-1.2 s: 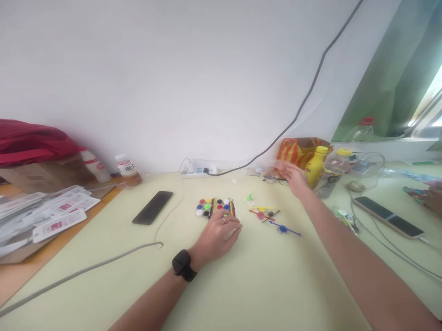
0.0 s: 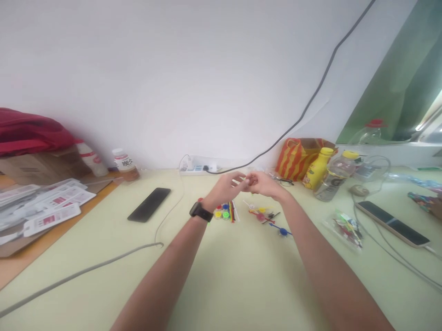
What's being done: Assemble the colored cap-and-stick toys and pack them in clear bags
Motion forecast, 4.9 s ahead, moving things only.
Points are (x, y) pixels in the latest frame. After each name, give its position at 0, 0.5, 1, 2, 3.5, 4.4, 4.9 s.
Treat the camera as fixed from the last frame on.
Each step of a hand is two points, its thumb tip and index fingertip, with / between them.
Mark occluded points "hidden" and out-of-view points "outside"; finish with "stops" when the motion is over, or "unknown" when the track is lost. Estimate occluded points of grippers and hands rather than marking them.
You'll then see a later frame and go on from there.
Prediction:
yellow cap-and-stick toy: (262, 211) (262, 211) (262, 211) (262, 211) (278, 198) (272, 195) (273, 196)
left hand: (248, 184)/(248, 180) (233, 178)/(233, 174) (249, 186)/(247, 185) (249, 191)/(250, 191) (225, 192)/(222, 191) (211, 201)/(207, 200) (212, 201)/(206, 199)
right hand: (242, 191)/(246, 184) (254, 215)/(251, 210) (247, 184)/(246, 187) (250, 189)/(250, 190) (278, 200)/(278, 199) (274, 196)/(271, 195) (274, 198)/(271, 197)

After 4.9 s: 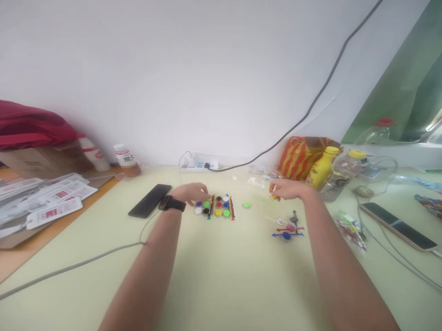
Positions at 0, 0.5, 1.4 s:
yellow cap-and-stick toy: (275, 195) (274, 196) (264, 193)
left hand: (213, 199)/(208, 196) (239, 206)/(238, 206) (250, 208)/(251, 204)
right hand: (276, 197)/(273, 196) (277, 197)/(273, 196) (262, 193)/(261, 193)

